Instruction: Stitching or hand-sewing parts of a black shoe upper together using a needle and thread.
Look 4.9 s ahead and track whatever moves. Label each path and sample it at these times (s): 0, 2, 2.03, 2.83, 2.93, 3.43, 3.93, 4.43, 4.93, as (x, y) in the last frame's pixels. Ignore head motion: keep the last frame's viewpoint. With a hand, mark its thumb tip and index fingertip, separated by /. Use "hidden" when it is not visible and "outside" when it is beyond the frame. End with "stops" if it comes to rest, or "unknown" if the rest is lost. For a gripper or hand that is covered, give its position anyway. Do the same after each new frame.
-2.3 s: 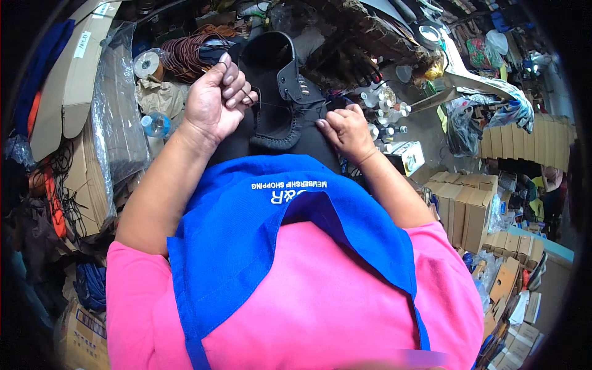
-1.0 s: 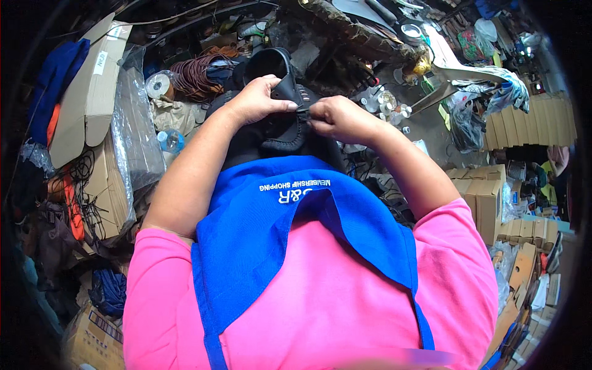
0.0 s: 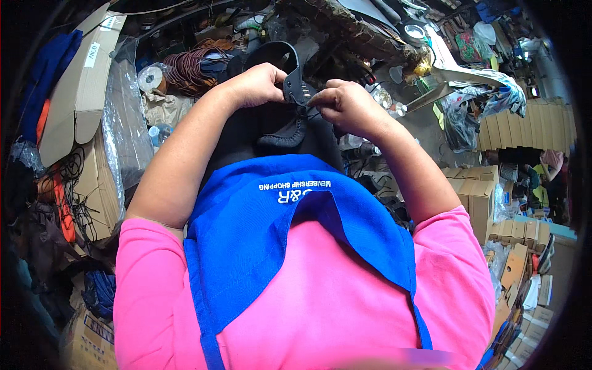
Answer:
sewing needle with black thread: (307, 105) (309, 100) (308, 100) (321, 104) (321, 102) (312, 106) (297, 105) (258, 102) (216, 101)
left hand: (291, 102)/(293, 97) (291, 104)/(299, 98) (291, 104)/(299, 97) (309, 100)/(306, 97) (308, 100)/(306, 98) (296, 107)/(304, 100) (289, 109)/(300, 98) (232, 79)/(243, 59) (203, 103)/(211, 94)
right hand: (326, 110)/(314, 102) (318, 108)/(312, 103) (319, 108)/(312, 102) (335, 109)/(328, 103) (335, 107)/(328, 101) (325, 110)/(321, 105) (319, 103)/(313, 99) (317, 113)/(314, 107) (316, 126)/(305, 115)

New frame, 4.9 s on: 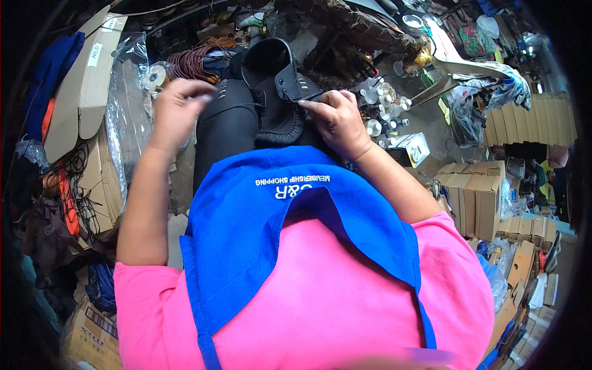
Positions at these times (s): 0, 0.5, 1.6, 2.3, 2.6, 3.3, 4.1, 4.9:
sewing needle with black thread: (215, 95) (284, 111) (283, 104) (289, 101) (288, 101) (295, 103) (306, 95) (227, 110)
left hand: (202, 97)/(210, 88) (263, 120)/(270, 111) (264, 111)/(270, 107) (270, 107)/(278, 99) (270, 116)/(270, 104) (285, 108)/(287, 93) (280, 107)/(280, 101) (220, 118)/(219, 117)
right hand: (316, 118)/(304, 106) (321, 107)/(306, 100) (320, 101)/(303, 100) (314, 104)/(304, 93) (309, 108)/(299, 95) (301, 104)/(305, 97) (330, 83)/(332, 80) (358, 85)/(356, 83)

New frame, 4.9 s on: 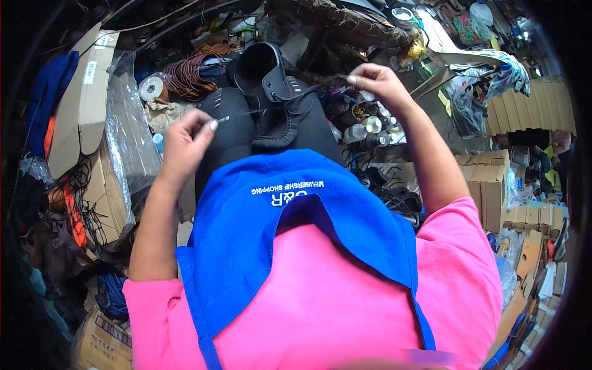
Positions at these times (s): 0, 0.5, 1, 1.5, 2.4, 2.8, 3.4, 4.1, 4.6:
sewing needle with black thread: (222, 119) (261, 106) (298, 96) (296, 104) (292, 104) (290, 104) (235, 86) (199, 77) (235, 91)
left hand: (215, 127)/(215, 126) (151, 132)/(149, 132) (278, 100)/(276, 74) (284, 106)/(286, 96) (269, 101)/(274, 94) (277, 101)/(279, 81) (217, 74)/(230, 73) (194, 71)/(192, 93) (255, 81)/(245, 64)
right hand: (351, 83)/(349, 82) (399, 62)/(395, 66) (307, 97)/(300, 91) (306, 107)/(299, 101) (298, 110)/(298, 108) (299, 106)/(294, 102) (319, 101)/(323, 100) (321, 127)/(337, 131) (322, 125)/(330, 128)

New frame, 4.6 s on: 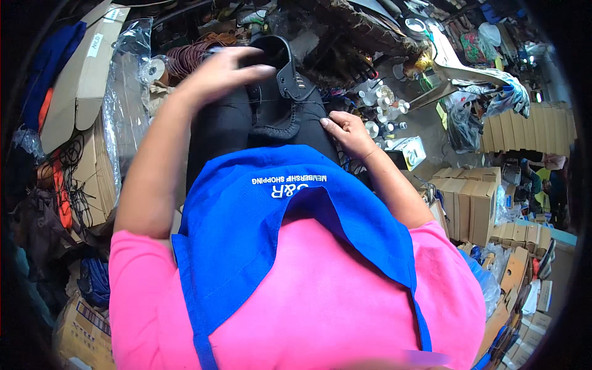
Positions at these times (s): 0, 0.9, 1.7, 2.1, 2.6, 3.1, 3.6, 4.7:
black leather shoe upper: (275, 91) (278, 92) (275, 91) (276, 90) (282, 99) (284, 98) stops
sewing needle with black thread: (241, 78) (301, 116) (298, 103) (298, 101) (309, 93) (318, 93) stops
left hand: (263, 71)/(253, 53) (287, 103)/(289, 98) (279, 101)/(281, 97) (274, 105)/(281, 91) (285, 98)/(294, 91) (298, 93)/(304, 89) stops
right hand: (322, 123)/(329, 127) (307, 123)/(313, 120) (322, 110)/(306, 101) (318, 105)/(309, 99) (328, 95)/(313, 92) (340, 93)/(325, 90) stops

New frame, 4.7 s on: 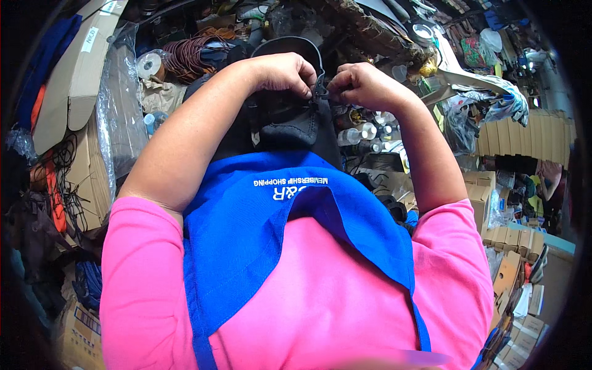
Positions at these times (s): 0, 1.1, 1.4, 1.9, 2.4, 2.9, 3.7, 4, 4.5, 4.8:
black leather shoe upper: (290, 98) (280, 96) (279, 95) (279, 97) (286, 94) stops
sewing needle with black thread: (321, 96) (282, 76) (274, 89) (260, 112) (293, 103) (294, 103) (296, 106) (295, 107) (302, 100) (297, 103)
left hand: (305, 98)/(309, 96) (267, 82)/(276, 67) (138, 66)/(152, 47) (244, 121)/(248, 111) (274, 108)/(282, 99) (274, 107)/(282, 99) (283, 111)/(286, 102) (281, 122)/(285, 113) (282, 98)/(288, 95) (277, 119)/(283, 104)
right hand: (343, 101)/(330, 92) (314, 105)/(307, 99) (320, 107)/(313, 103) (323, 103)/(303, 82) (324, 102)/(328, 86) (322, 103)/(327, 89) (322, 105)/(329, 90) (322, 109)/(324, 103) (317, 110)/(309, 101) (318, 111)/(312, 99)

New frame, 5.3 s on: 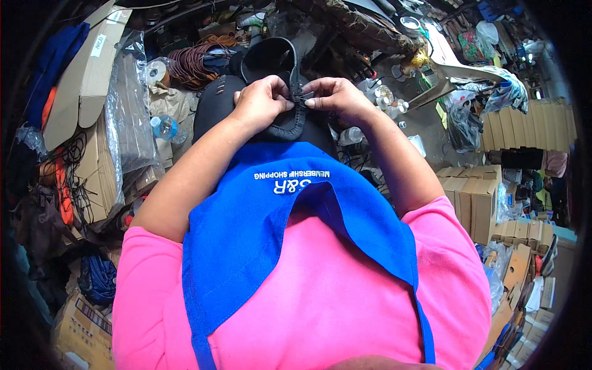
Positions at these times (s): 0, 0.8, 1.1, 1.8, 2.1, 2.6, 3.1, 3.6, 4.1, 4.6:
sewing needle with black thread: (300, 98) (299, 105) (306, 97) (256, 96) (231, 97) (189, 102) (253, 94) (304, 94) (299, 99) (298, 99)
left hand: (289, 105)/(285, 97) (271, 112)/(271, 104) (279, 108)/(277, 102) (278, 106)/(280, 98) (270, 110)/(277, 105) (175, 106)/(178, 110) (148, 106)/(151, 112) (284, 94)/(288, 69) (287, 98)/(290, 89) (285, 104)/(293, 94)
right hand: (307, 105)/(302, 94) (309, 103)/(310, 101) (325, 104)/(325, 103) (313, 98)/(308, 95) (316, 100)/(306, 98) (378, 71)/(374, 71) (414, 81)/(407, 81) (315, 98)/(312, 93) (309, 106)/(306, 101) (318, 112)/(310, 107)

